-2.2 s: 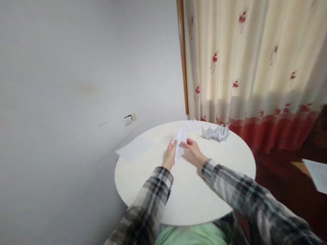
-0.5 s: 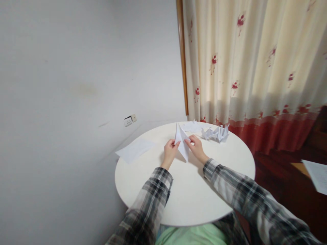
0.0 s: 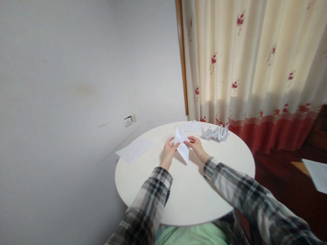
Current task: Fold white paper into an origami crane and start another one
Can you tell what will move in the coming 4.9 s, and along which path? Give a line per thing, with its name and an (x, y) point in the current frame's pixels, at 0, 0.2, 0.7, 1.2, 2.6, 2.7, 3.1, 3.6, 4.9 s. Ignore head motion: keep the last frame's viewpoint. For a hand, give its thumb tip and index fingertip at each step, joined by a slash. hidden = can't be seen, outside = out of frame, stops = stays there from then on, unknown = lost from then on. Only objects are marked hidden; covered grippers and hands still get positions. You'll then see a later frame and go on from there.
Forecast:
left hand: (180, 143)/(175, 138) (181, 144)/(180, 142) (180, 143)/(180, 142) (176, 140)/(180, 140) (177, 142)/(176, 140) (179, 142)/(177, 140) (175, 142)/(173, 143) stops
right hand: (185, 142)/(186, 139) (184, 143)/(186, 142) (184, 143)/(185, 142) (186, 141)/(189, 140) (180, 150)/(181, 147) (180, 150)/(181, 148) (178, 152)/(179, 153) (178, 152)/(180, 154) (178, 148)/(180, 150)

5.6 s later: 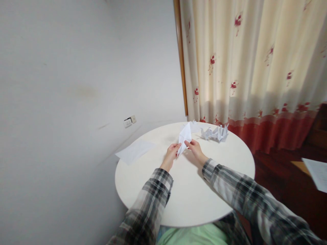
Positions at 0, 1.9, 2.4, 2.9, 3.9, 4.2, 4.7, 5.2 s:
left hand: (181, 144)/(181, 147) (182, 149)/(180, 150) (183, 152)/(182, 152) (183, 151)/(183, 154) (184, 153)/(181, 152) (184, 153)/(182, 152) (184, 152)/(183, 152) (185, 153)/(184, 155)
right hand: (185, 142)/(184, 142) (191, 138)/(192, 142) stops

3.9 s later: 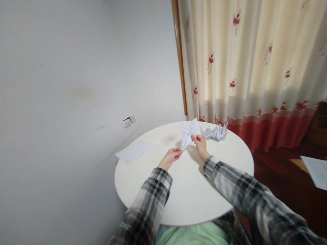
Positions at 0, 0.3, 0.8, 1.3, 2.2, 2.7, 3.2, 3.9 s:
white diamond-shaped folded origami paper: (188, 134) (188, 134) (188, 134) (187, 134) (188, 134) (186, 136) (185, 137) (183, 146)
left hand: (184, 153)/(181, 151) (184, 152)/(182, 151) (183, 151)/(182, 152) (185, 152)/(184, 154) (181, 147)/(183, 152) (183, 150)/(183, 151) (179, 145)/(180, 145) (179, 147)/(175, 142)
right hand: (193, 137)/(194, 141) (192, 136)/(193, 141) (192, 137)/(193, 141) (192, 137)/(194, 141) (193, 136)/(193, 140) (191, 137)/(191, 141) (187, 141)/(189, 141) (188, 144)/(193, 139)

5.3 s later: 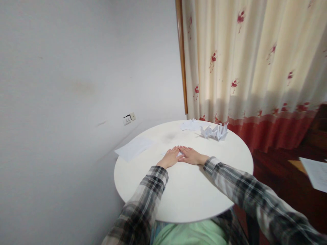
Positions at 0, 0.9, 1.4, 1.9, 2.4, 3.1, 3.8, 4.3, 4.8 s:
left hand: (182, 156)/(181, 148) (180, 157)/(181, 152) (179, 152)/(180, 154) stops
right hand: (179, 160)/(179, 148) (182, 156)/(180, 152) (183, 154)/(183, 154) (184, 152)/(183, 154) (184, 153)/(183, 153) (182, 153)/(183, 154) (184, 153)/(185, 153) stops

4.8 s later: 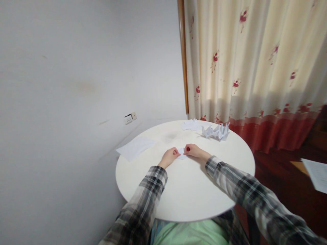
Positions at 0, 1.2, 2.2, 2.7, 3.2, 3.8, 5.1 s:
right hand: (185, 154)/(185, 153) (192, 156)/(191, 156) (185, 155)/(184, 156) (185, 155)/(184, 156) (185, 155)/(183, 152) (185, 148)/(186, 155) (185, 155)/(185, 154)

